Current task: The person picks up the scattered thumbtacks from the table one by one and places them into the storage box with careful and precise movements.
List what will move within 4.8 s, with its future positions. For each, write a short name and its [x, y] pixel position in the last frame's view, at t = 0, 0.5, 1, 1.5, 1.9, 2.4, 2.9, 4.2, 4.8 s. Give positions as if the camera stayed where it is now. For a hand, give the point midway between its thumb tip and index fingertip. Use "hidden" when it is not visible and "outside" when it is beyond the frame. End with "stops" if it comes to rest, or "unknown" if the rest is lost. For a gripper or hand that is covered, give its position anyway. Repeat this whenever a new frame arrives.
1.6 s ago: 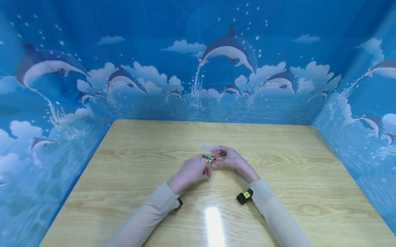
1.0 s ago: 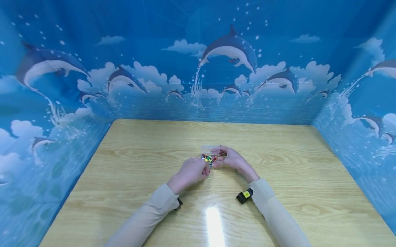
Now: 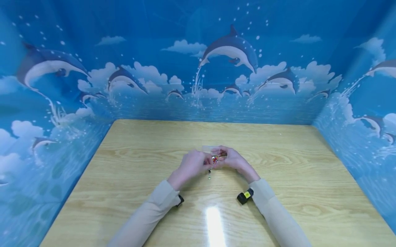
left hand: [212, 168] [210, 178] [211, 166] [209, 155] [208, 165] [204, 172] [206, 158] [211, 174] [206, 161]

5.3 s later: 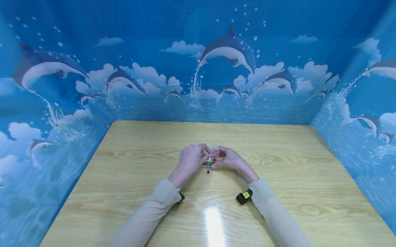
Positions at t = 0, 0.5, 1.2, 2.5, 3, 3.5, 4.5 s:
left hand: [210, 155] [210, 167] [206, 172] [211, 170] [212, 173] [214, 176] [209, 156]

